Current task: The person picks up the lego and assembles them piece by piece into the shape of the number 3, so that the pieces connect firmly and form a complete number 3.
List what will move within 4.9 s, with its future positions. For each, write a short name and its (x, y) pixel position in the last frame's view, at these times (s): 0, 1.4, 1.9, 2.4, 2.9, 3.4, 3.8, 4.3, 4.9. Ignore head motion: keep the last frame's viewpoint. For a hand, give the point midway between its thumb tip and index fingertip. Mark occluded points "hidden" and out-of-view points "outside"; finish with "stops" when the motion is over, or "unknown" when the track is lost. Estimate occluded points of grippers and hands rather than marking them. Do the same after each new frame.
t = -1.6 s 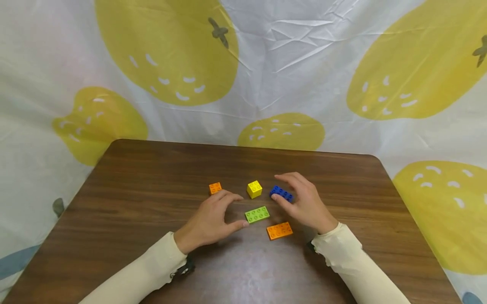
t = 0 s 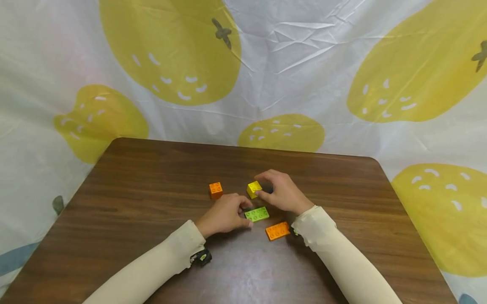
lime green flat lego plate: (257, 215) (252, 219) (248, 223) (246, 228) (244, 230) stops
yellow square lego brick: (254, 189) (256, 192) (255, 198) (254, 211) (253, 219) (253, 224) stops
left hand: (255, 213) (248, 218) (245, 221) (244, 225) stops
right hand: (257, 184) (257, 188) (256, 195) (255, 207) (253, 216) (254, 221) stops

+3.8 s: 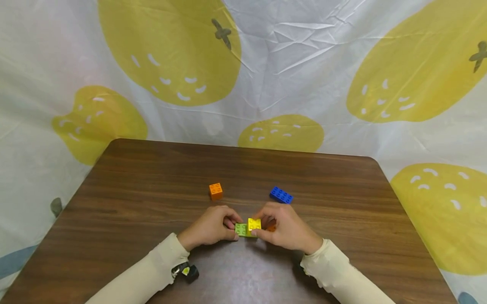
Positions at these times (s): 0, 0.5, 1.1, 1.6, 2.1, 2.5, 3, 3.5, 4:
right hand: (256, 223) (255, 223) (255, 224) (256, 223) (255, 224) (256, 224) (256, 222) (262, 212) (270, 202)

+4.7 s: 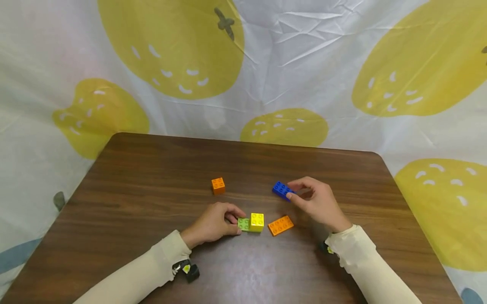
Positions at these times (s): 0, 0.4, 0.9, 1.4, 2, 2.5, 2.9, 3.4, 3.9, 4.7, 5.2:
blue rectangular lego brick: (283, 191) (283, 191) (283, 191) (283, 191) (284, 191) (282, 192) (281, 192) (277, 194) (270, 198) (262, 206) (257, 210)
right hand: (288, 189) (288, 186) (286, 187) (283, 190) (284, 189) (286, 191) (285, 190) (280, 193) (273, 197) (265, 204) (261, 208)

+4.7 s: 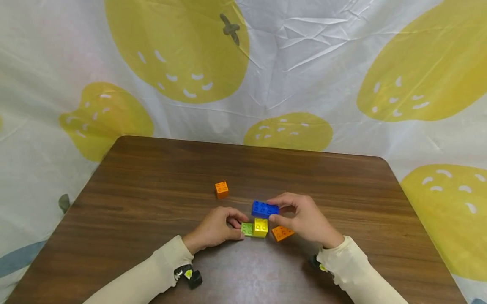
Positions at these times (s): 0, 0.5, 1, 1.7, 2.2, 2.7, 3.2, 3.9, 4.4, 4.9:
blue rectangular lego brick: (266, 210) (261, 214) (257, 219) (256, 220) stops
right hand: (269, 208) (265, 212) (262, 217) stops

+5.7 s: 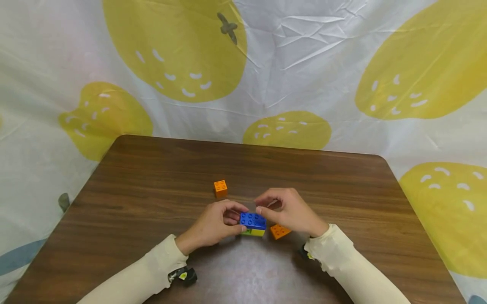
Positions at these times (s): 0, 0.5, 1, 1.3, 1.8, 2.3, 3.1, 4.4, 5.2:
orange square lego brick: (221, 188) (221, 188) (221, 188) (221, 188) (221, 188) (221, 188) (221, 190) (230, 183) (238, 181)
right hand: (258, 204) (251, 195) (244, 186) (239, 182) (232, 179) (228, 182) (227, 186) (235, 179) (243, 178)

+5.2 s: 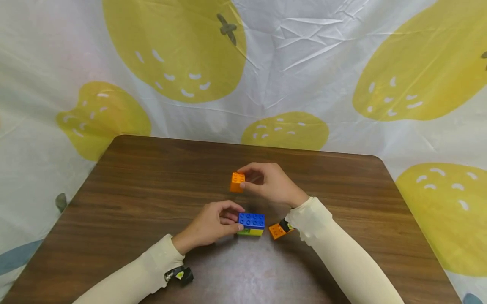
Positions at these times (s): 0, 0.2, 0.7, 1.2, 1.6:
orange square lego brick: (237, 182) (239, 184) (243, 188) (248, 195) (254, 201)
right hand: (242, 178) (243, 181) (247, 185) (251, 192) (256, 198)

